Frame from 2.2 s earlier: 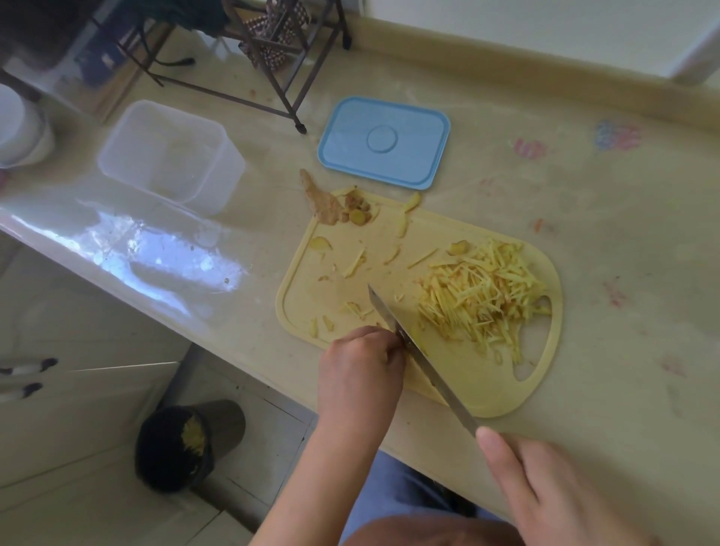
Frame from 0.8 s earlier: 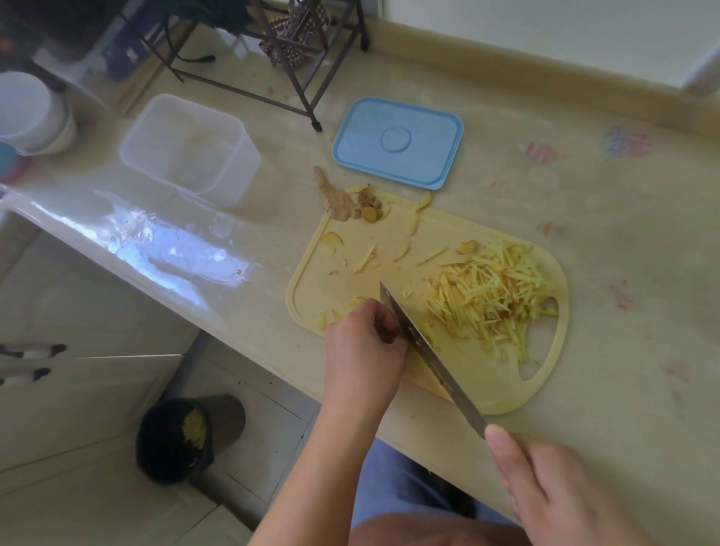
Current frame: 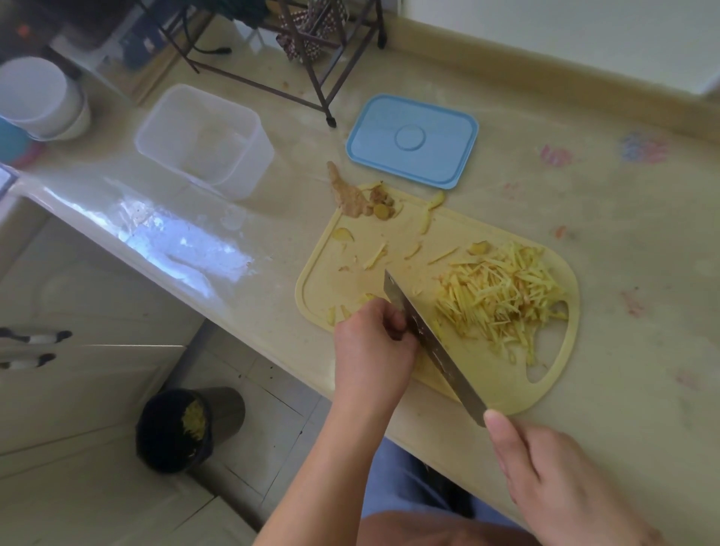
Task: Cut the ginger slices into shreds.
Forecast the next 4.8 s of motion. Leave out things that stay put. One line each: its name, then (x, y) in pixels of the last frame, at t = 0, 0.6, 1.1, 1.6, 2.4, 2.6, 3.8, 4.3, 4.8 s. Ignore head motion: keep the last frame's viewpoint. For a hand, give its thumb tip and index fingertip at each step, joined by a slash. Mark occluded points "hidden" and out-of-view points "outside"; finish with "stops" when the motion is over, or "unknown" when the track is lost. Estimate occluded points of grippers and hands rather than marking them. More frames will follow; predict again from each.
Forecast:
cleaver with wooden handle: (443, 360) (453, 349) (448, 347) (449, 349) (448, 326) (442, 340) (429, 333) hidden hidden
left hand: (399, 337)/(404, 333) (408, 326)/(415, 316) (412, 326)/(417, 316) (412, 334)/(418, 329) (408, 335)/(413, 334) (405, 338)/(409, 335) (414, 341)/(416, 343) (324, 268)/(331, 246) unknown
right hand: (501, 414)/(512, 473) (508, 399)/(527, 460) (503, 397)/(511, 461) (500, 403)/(518, 464) (489, 377)/(508, 438) (487, 392)/(503, 454) (477, 379)/(490, 444) unknown

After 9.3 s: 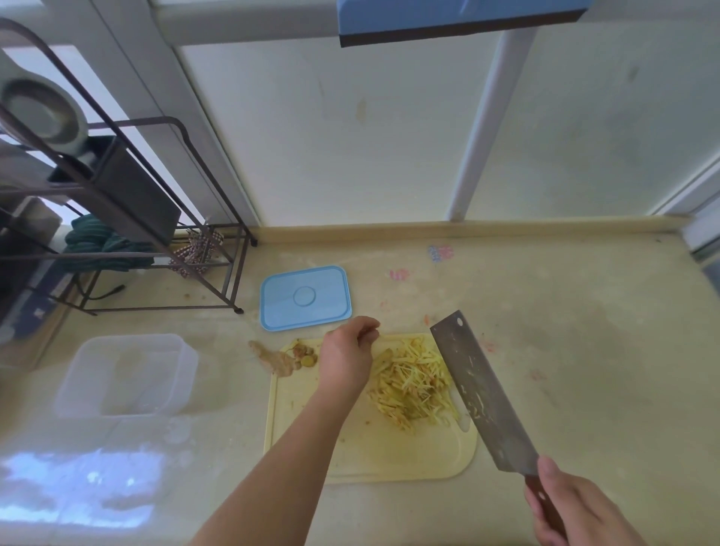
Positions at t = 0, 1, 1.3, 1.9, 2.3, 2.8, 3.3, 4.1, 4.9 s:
cleaver with wooden handle: (492, 408) (482, 408) (470, 409) (470, 410) (478, 414) (468, 393) (410, 319) (405, 321) (413, 421)
small stack of ginger slices: hidden hidden hidden hidden hidden (348, 377) (373, 396) (374, 408) (375, 426)
left hand: (367, 333)/(375, 326) (313, 353)/(309, 350) (322, 382)/(324, 381) (341, 369)/(343, 373) (345, 369)/(339, 374) (346, 361)/(347, 370) (368, 381)/(373, 390) (376, 409)/(367, 413) (376, 427)/(375, 437)
right hand: (554, 486)/(534, 517) (539, 472)/(525, 519) (516, 465)/(517, 509) (521, 480)/(522, 512) (533, 480)/(531, 519) (481, 467)/(510, 491) (373, 422)/(410, 416) (378, 407)/(412, 411) (439, 471)/(474, 489)

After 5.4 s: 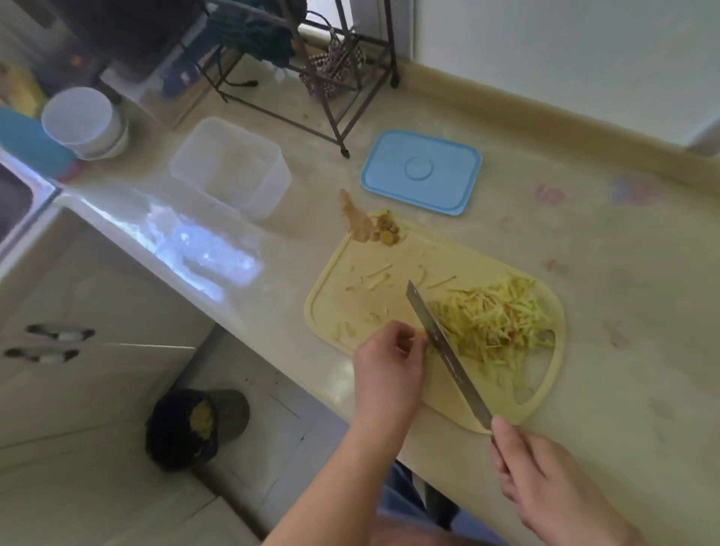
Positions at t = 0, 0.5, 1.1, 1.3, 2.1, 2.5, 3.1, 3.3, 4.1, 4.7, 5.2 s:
cleaver with wooden handle: (457, 368) (456, 379) (444, 362) (441, 362) (443, 370) (441, 366) (443, 356) (439, 360) (449, 362) (484, 344) (471, 323)
left hand: (422, 333)/(421, 339) (420, 337)/(427, 341) (416, 338)/(427, 344) (416, 338)/(427, 342) (411, 344)/(421, 353) (408, 345)/(420, 355) (410, 341)/(419, 351) (410, 339)/(419, 352) (382, 342)/(394, 338) (366, 307)/(373, 290) (368, 281)/(364, 292)
right hand: (494, 416)/(502, 472) (507, 432)/(500, 472) (497, 420)/(492, 468) (481, 417)/(481, 466) (498, 440)/(489, 480) (485, 429)/(486, 477) (478, 407)/(483, 468) (474, 418)/(475, 469) (484, 419)/(482, 479) (510, 402)/(486, 462) (492, 373)/(461, 436)

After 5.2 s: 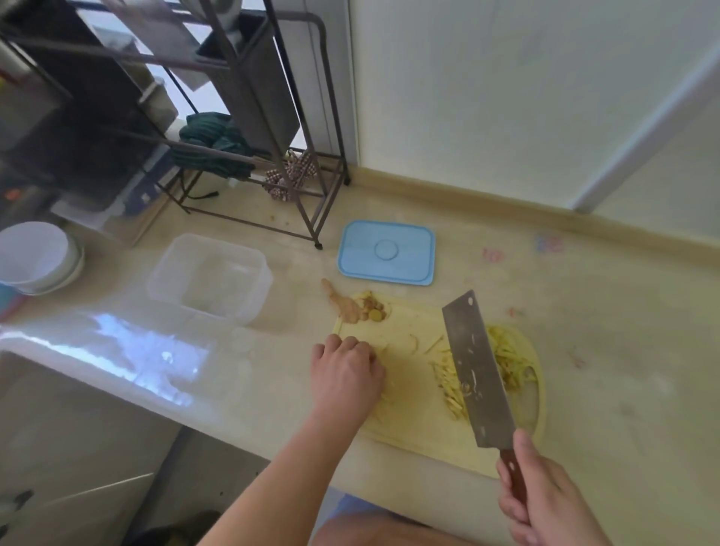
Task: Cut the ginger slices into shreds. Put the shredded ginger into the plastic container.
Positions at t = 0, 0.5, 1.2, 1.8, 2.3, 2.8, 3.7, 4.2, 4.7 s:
cleaver with wooden handle: (481, 383) (484, 391) (408, 439) (567, 395) (576, 403) (529, 408) (546, 409) (552, 405) (508, 389)
bunch of shredded ginger: (507, 362) (507, 362) (507, 362) (507, 362) (507, 362) (490, 371) (494, 364) (493, 363) (462, 343)
left hand: (370, 360)/(367, 370) (420, 390)/(421, 394) (322, 365)/(335, 355) (413, 373)/(411, 355) (486, 371)/(475, 339) (501, 376)/(491, 335) (525, 372)/(514, 354) (521, 370)/(509, 352) (480, 350)/(470, 334)
right hand: (518, 425)/(502, 487) (516, 453)/(498, 503) (450, 465)/(454, 525) (569, 481)/(586, 519) (600, 448)/(593, 484) (543, 447)/(553, 486) (572, 450)/(587, 494) (570, 437)/(600, 493) (532, 430)/(562, 473)

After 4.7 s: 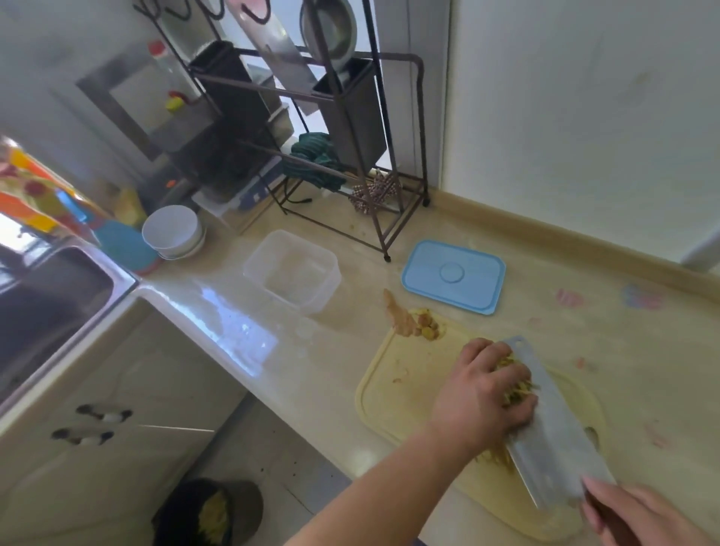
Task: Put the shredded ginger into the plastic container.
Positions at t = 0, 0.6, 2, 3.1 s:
cleaver with wooden handle: (554, 439) (333, 287) (346, 289) (617, 465)
clear plastic container: (292, 271) (292, 271) (316, 303) (346, 319)
bunch of shredded ginger: (515, 383) (334, 264) (326, 312) (326, 312)
left hand: (529, 391)/(522, 373) (326, 260)/(322, 248) (263, 272)/(275, 258) (502, 421)/(471, 379)
right hand: (574, 492)/outside (345, 301)/(352, 329) (361, 310)/(376, 340) (652, 525)/outside

